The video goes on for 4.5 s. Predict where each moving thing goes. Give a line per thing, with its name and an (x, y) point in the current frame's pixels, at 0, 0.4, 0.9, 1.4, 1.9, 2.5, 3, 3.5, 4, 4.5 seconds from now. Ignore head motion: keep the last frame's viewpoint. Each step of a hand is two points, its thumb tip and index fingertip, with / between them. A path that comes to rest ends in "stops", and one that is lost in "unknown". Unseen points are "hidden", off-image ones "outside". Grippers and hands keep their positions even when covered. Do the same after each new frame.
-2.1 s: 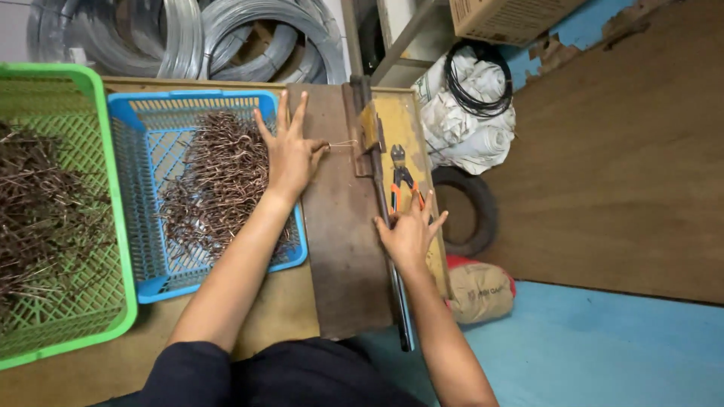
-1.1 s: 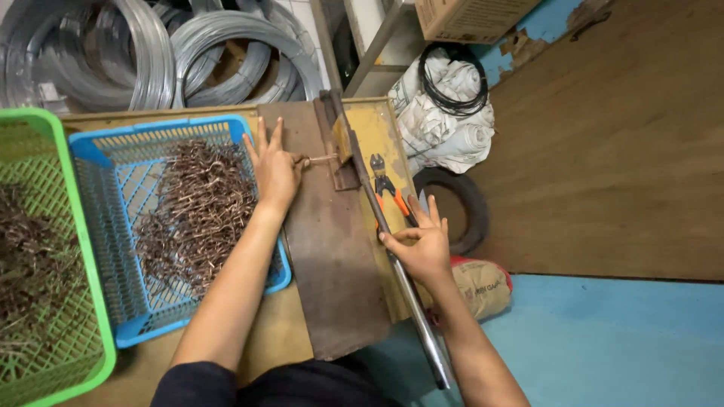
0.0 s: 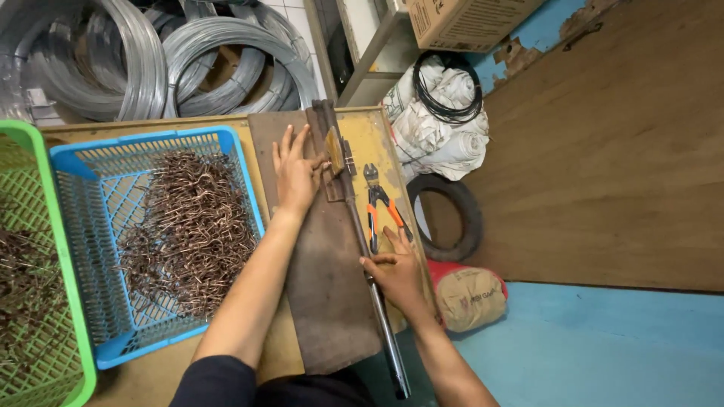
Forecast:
metal press lever: (362, 243) (362, 242) (363, 241) (360, 238) (356, 228) (359, 231) (359, 231) (360, 232) (360, 236) (368, 236)
right hand: (359, 263)/(369, 264) (360, 255)/(360, 257) (364, 225)/(354, 272) (360, 228)/(350, 277) (358, 227)/(348, 274) (360, 230)/(350, 275) (361, 228)/(352, 274) (360, 231)/(352, 270) (357, 258)/(372, 258) (365, 247)/(381, 251)

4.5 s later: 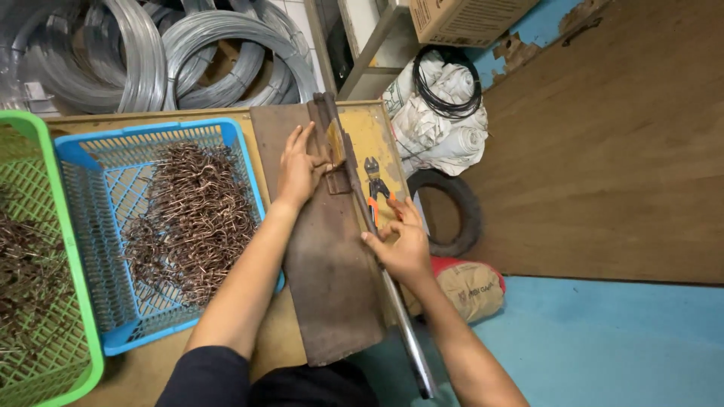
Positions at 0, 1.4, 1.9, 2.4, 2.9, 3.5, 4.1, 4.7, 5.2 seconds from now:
metal press lever: (369, 226) (357, 233) (351, 233) stops
short copper wire piece: (331, 166) (262, 203) hidden hidden hidden hidden hidden hidden hidden
short copper wire piece: hidden hidden hidden hidden hidden hidden (4, 294) (81, 255) (163, 225)
left hand: (330, 168)/(331, 163) (249, 209)/(248, 204) (163, 295)/(160, 289) (116, 306)/(110, 298) outside outside outside (15, 300)/outside (136, 243)/(140, 235)
right hand: (366, 237)/(382, 241) (354, 247)/(369, 249) (210, 295)/(207, 273) (142, 279)/(147, 264) outside outside (29, 286)/(14, 271) (81, 252)/(85, 231) (187, 216)/(187, 203)

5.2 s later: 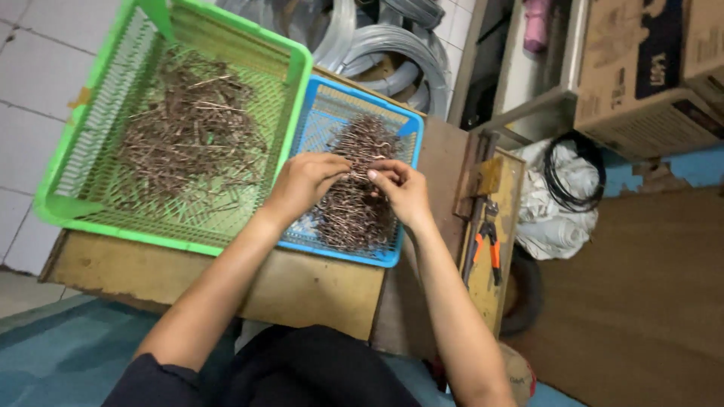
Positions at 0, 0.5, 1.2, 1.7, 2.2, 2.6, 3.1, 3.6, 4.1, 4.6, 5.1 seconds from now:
metal press lever: (472, 246) (472, 246) (471, 261) (494, 263) (493, 262) (483, 265) (481, 266) (486, 261) (478, 257) stops
short copper wire piece: (359, 173) (451, 199) (468, 193) (467, 189) (480, 194) (480, 194) (479, 195) (482, 194) stops
left hand: (346, 176)/(351, 171) (442, 195)/(442, 193) (454, 192)/(458, 189) (460, 189)/(456, 185) (476, 194)/(479, 191) (477, 195)/(477, 193) (477, 195)/(479, 192) (478, 196)/(481, 194) (480, 192)/(484, 190) stops
right hand: (371, 175)/(372, 165) (464, 204)/(476, 194) (461, 276)/(468, 284) (486, 279)/(493, 285) (485, 278)/(492, 284) (474, 280)/(480, 286) (477, 268)/(458, 273) (493, 256)/(463, 290) (483, 256)/(454, 289) (480, 255)/(452, 288) (477, 255)/(451, 288)

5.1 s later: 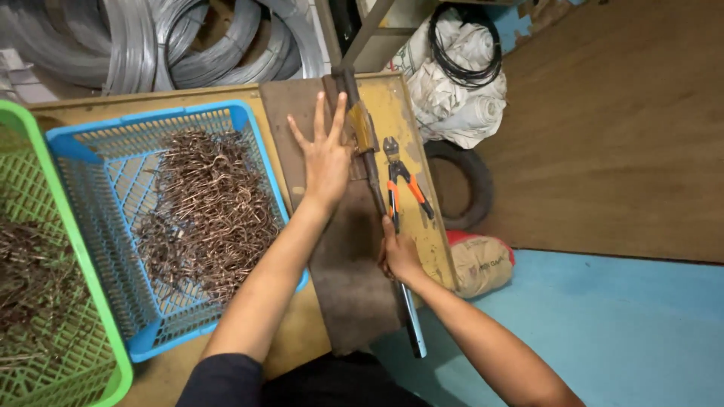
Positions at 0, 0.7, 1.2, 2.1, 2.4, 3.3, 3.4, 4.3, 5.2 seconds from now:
metal press lever: (384, 213) (384, 215) (383, 216) (402, 225) (409, 217) (383, 223) (382, 224) (372, 211) (372, 211)
short copper wire piece: (355, 150) (356, 153) (355, 154) (351, 152) (360, 162) (352, 213) (339, 220) hidden hidden
left hand: (353, 148)/(352, 142) (354, 148)/(353, 144) (355, 144)/(356, 145) (353, 159)/(355, 151) (353, 167)/(352, 161) (342, 216)/(340, 211) (327, 224)/(326, 219) (164, 302)/(165, 303) outside
right hand: (384, 219)/(376, 263) (385, 218)/(376, 262) (384, 220)/(377, 258) (399, 237)/(413, 240) (406, 230)/(421, 233) (381, 241)/(395, 239) (376, 237)/(395, 227) (171, 275)/(169, 261) outside

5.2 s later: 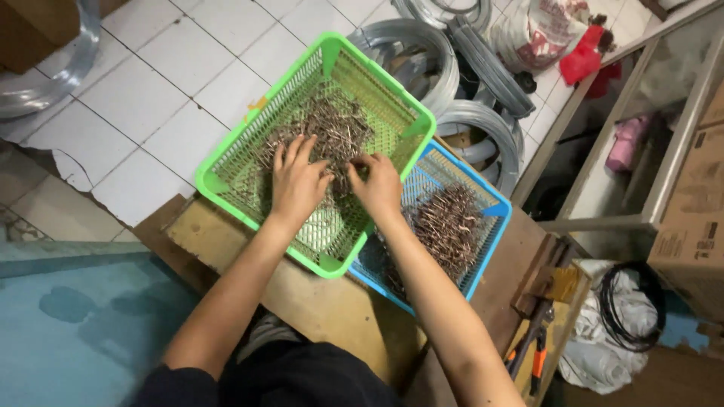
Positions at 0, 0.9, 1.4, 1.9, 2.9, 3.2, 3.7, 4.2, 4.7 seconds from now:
short copper wire piece: hidden hidden hidden hidden hidden (342, 157) (357, 160) (356, 165) (471, 220)
left hand: (332, 179)/(327, 166) (333, 174)/(323, 143) (346, 168)/(347, 162) (334, 168)/(336, 166) (317, 147)/(316, 146) (329, 153)/(328, 150) (340, 162)/(345, 157) (340, 167)/(342, 160) (457, 220)/(460, 215)
right hand: (347, 167)/(352, 164) (375, 143)/(374, 144) (381, 152)/(379, 148) (361, 158)/(360, 166) (349, 184)/(354, 153) (355, 160)/(351, 159) (365, 167)/(368, 154) (370, 161)/(367, 173) (509, 250)/(524, 243)

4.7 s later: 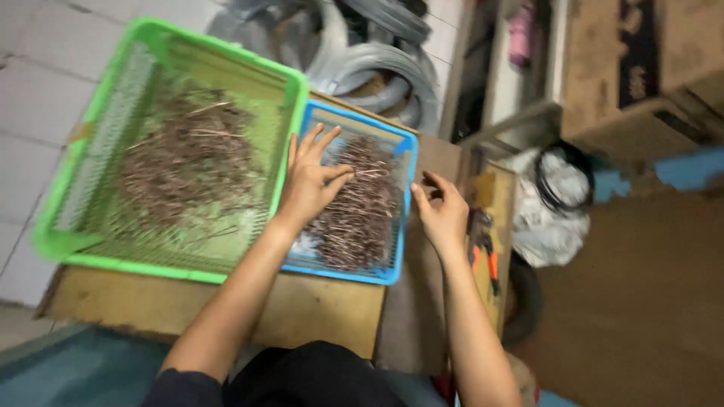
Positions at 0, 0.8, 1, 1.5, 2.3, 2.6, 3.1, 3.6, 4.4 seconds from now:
metal press lever: (463, 264) (472, 267) (479, 268) (487, 272) (494, 270) (490, 274) (489, 276) (493, 270) (477, 260)
short copper wire piece: (366, 172) (464, 192) (461, 190) (463, 196) (473, 197) (478, 199) stops
left hand: (354, 177)/(353, 172) (452, 193)/(454, 190) (450, 188)/(454, 185) (451, 197)/(453, 192) (468, 199)/(470, 195) (474, 203)/(476, 198) (472, 202)/(476, 198) (476, 205)/(478, 200) (482, 195)/(480, 192)
right hand: (414, 186)/(426, 174) (461, 281)/(468, 287) (467, 278)/(473, 282) (476, 279)/(483, 285) (483, 279)/(490, 282) (478, 279)/(484, 285) (492, 273)/(457, 291) (496, 262)/(476, 300) (477, 266)/(459, 296)

